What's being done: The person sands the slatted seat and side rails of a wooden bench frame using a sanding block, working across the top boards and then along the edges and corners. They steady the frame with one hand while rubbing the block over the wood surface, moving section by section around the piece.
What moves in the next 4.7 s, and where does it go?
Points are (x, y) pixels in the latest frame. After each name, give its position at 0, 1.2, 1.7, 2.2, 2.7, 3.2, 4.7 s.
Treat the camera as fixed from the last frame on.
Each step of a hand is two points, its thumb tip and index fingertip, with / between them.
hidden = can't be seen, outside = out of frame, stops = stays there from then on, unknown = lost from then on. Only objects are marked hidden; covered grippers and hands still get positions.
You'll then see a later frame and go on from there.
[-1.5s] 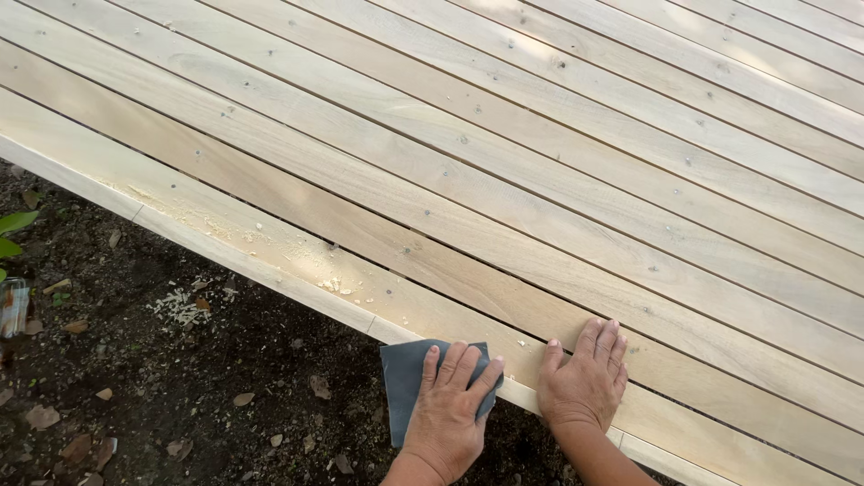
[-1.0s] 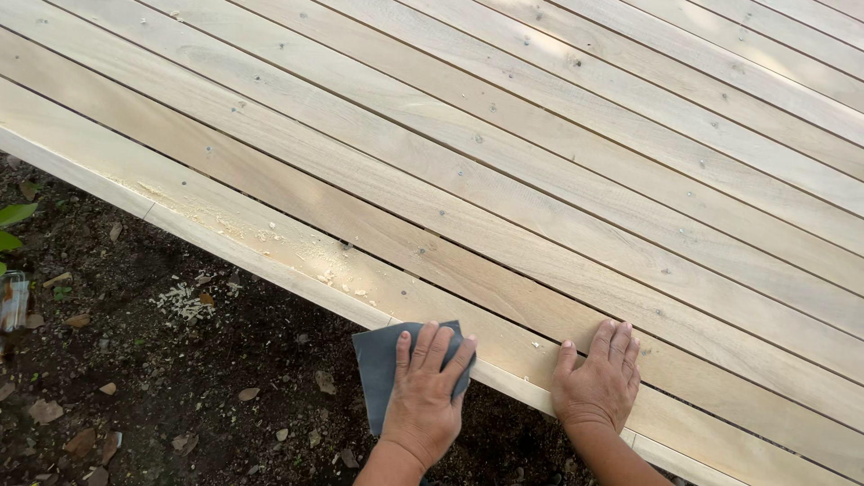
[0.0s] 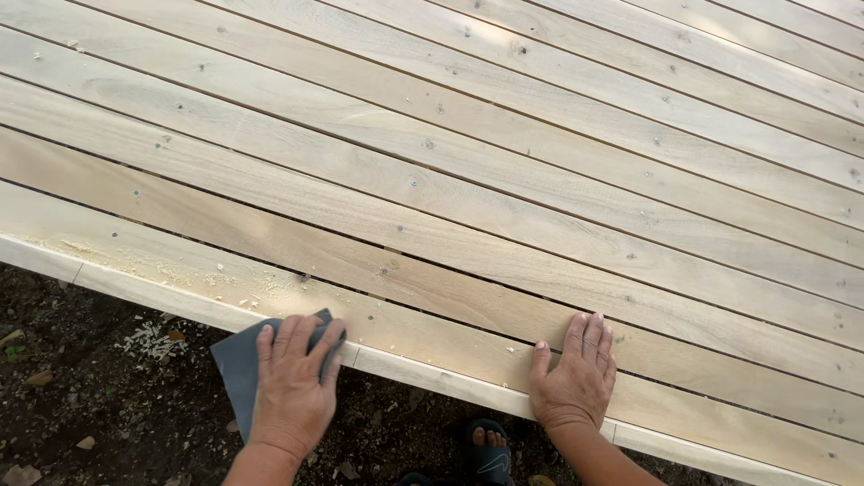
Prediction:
dark gray sandpaper sheet: (273, 370) (318, 372) (166, 323) (173, 321) (252, 346) (301, 362) outside
left hand: (340, 355)/(345, 321) (378, 397)/(398, 356) (238, 341)/(255, 308) (234, 350)/(256, 317) (301, 373)/(322, 337) (337, 391)/(367, 351) outside/(19, 234)
right hand: (542, 343)/(586, 314) (532, 349)/(567, 326) (473, 339)/(504, 310) (476, 340)/(504, 312) (476, 337)/(507, 310) (477, 335)/(510, 310) (269, 264)/(325, 256)

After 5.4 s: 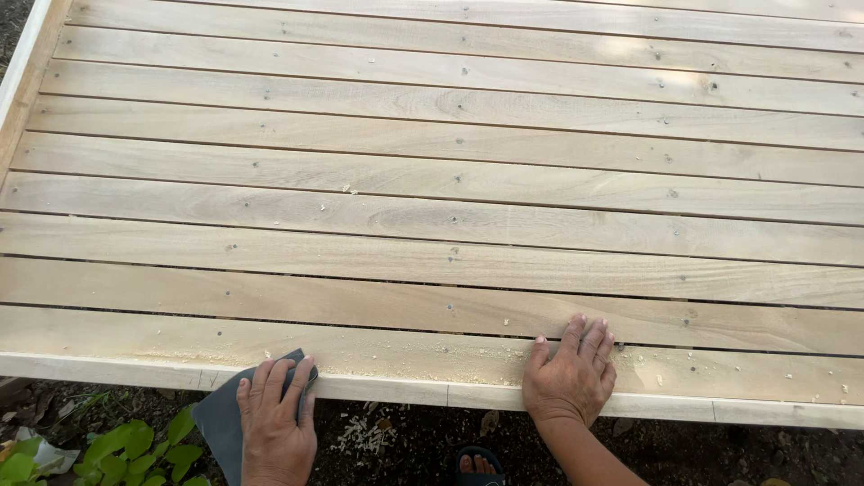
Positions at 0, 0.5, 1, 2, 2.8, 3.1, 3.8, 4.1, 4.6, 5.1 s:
dark gray sandpaper sheet: (248, 410) (235, 406) (245, 402) (175, 391) (102, 320) (304, 335) (299, 324) (77, 288) (254, 288) (325, 270)
left hand: (311, 394)/(308, 358) (298, 395)/(301, 358) (306, 402)/(314, 362) (220, 399)/(236, 361) (164, 294)/(127, 263) (308, 365)/(353, 332) (316, 358)/(351, 320) (144, 283)/(137, 243) (290, 313)/(311, 273) (381, 282)/(376, 238)
right hand: (542, 337)/(587, 314) (544, 337)/(587, 315) (556, 338)/(596, 317) (375, 323)/(420, 301) (371, 330)/(417, 308) (370, 331)/(418, 310) (371, 334)/(413, 309) (368, 338)/(409, 311) (362, 344)/(398, 311) (364, 348)/(387, 309)

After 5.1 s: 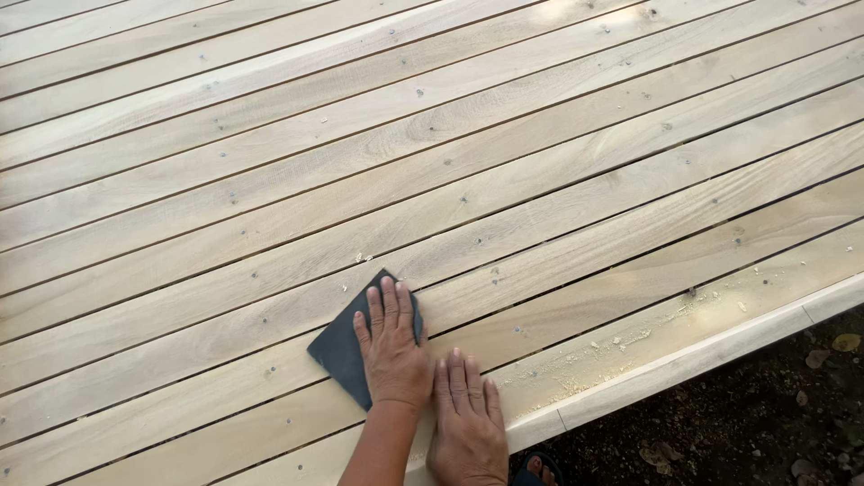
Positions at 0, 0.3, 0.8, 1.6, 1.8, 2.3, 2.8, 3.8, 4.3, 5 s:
dark gray sandpaper sheet: (366, 340) (417, 364) (490, 305) (584, 301) (611, 212) (652, 221) (678, 255) (665, 260) (742, 193) (729, 194)
left hand: (425, 326)/(400, 285) (471, 384)/(479, 325) (540, 317)/(538, 265) (610, 336)/(646, 299) (645, 241)/(668, 200) (674, 252)/(711, 218) (699, 287)/(742, 264) (690, 302)/(725, 259) (771, 225)/(783, 217) (763, 219)/(778, 216)
right hand: (441, 400)/(446, 350) (589, 327)/(601, 281) (630, 315)/(652, 279) (694, 312)/(717, 276) (766, 289)/(789, 255) (784, 290)/(812, 255) (780, 296)/(809, 257) (775, 296)/(802, 257) (749, 297)/(769, 267) outside

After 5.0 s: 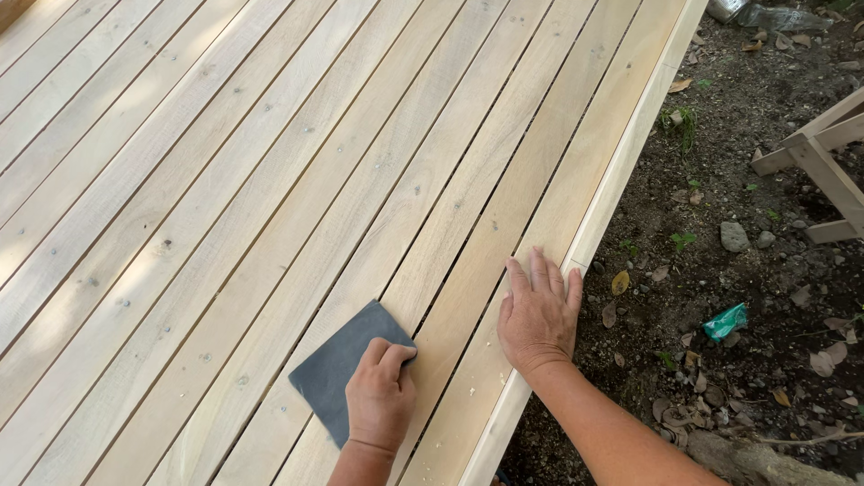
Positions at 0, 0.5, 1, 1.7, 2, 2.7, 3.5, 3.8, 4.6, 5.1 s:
dark gray sandpaper sheet: (352, 371) (344, 387) (339, 396) (397, 295) (360, 357) (399, 286) (442, 213) (476, 152) (547, 27) (494, 121)
left hand: (402, 363)/(411, 352) (395, 371)/(404, 361) (390, 381)/(401, 370) (446, 283)/(449, 278) (411, 348)/(417, 341) (448, 279)/(453, 274) (487, 204)/(492, 199) (522, 141)/(526, 137) (589, 11)/(595, 4) (533, 118)/(540, 111)
right hand: (509, 294)/(515, 257) (506, 299)/(513, 260) (508, 298)/(514, 259) (507, 303)/(515, 262) (506, 303)/(514, 263) (507, 305)/(513, 266) (524, 275)/(531, 227) (591, 150)/(593, 112) (576, 139)/(598, 95) (603, 139)/(601, 102)

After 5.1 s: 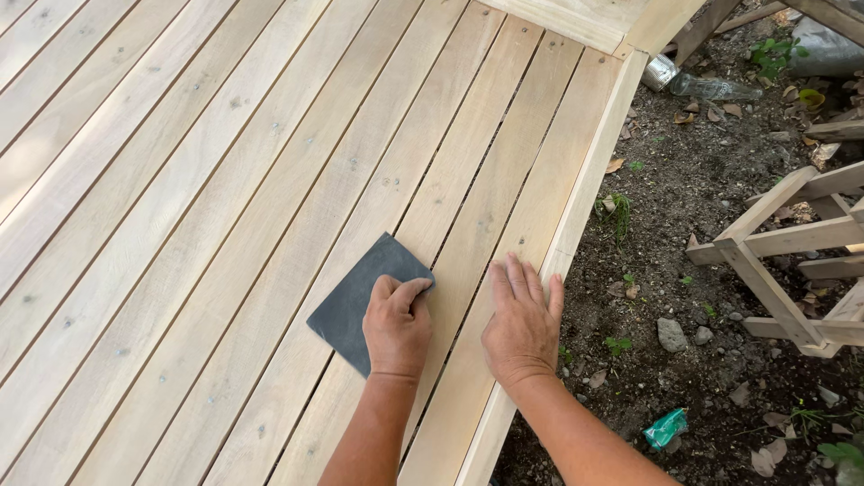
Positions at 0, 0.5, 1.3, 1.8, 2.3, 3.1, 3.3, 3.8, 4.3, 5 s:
dark gray sandpaper sheet: (370, 302) (309, 448) (385, 372) (351, 431) (378, 470) (533, 320) (610, 392) (546, 312) (567, 237) (593, 160)
left hand: (418, 293)/(426, 286) (378, 439)/(352, 387) (425, 401)/(434, 362) (401, 443)/(391, 394) outside/(437, 433) (488, 290)/(492, 276) (486, 305)/(498, 264) (484, 315)/(497, 279) (468, 289)/(489, 248) (517, 250)/(502, 204)
right hand: (503, 311)/(499, 264) (491, 320)/(500, 270) (498, 324)/(495, 290) (495, 323)/(495, 290) (492, 319)/(495, 286) (601, 332)/(563, 299) (597, 427)/(629, 377) (499, 336)/(526, 297) (524, 262)/(551, 225) (563, 183)/(587, 154)

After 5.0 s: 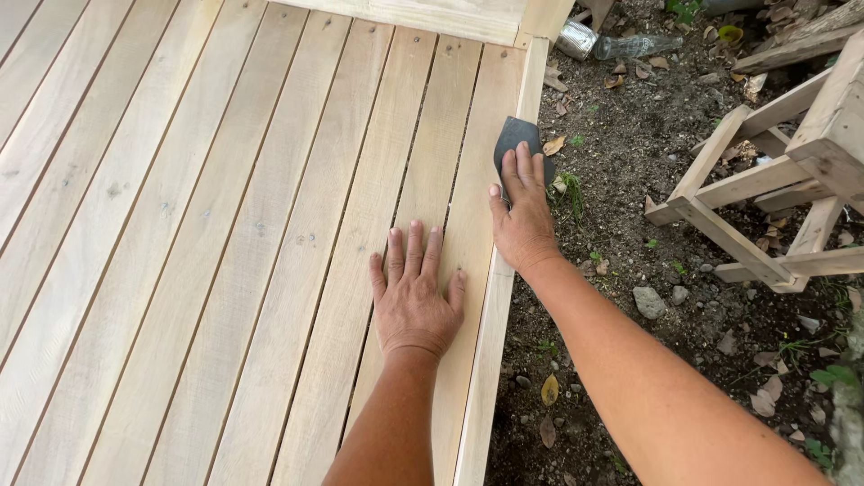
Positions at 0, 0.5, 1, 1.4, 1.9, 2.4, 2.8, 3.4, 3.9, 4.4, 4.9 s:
dark gray sandpaper sheet: (518, 158) (523, 112) (530, 80) (525, 106) (511, 220) (517, 248) (536, 156) (525, 174) (536, 149) (526, 199) (528, 192)
left hand: (460, 272)/(433, 226) (459, 276)/(433, 232) (490, 216)/(479, 169) (495, 184)/(471, 139) (480, 183)/(470, 141) (480, 187)/(470, 145) (486, 173)/(478, 132) (498, 140)/(494, 103) stops
right hand: (494, 188)/(511, 152) (503, 141)/(517, 106) (509, 107)/(522, 69) (508, 134)/(518, 97) (494, 255)/(508, 213) (506, 267)/(516, 233) (537, 149)/(515, 163) (523, 177)/(527, 158) (536, 138)/(527, 132) (524, 186)/(496, 186) (525, 170)/(495, 176)

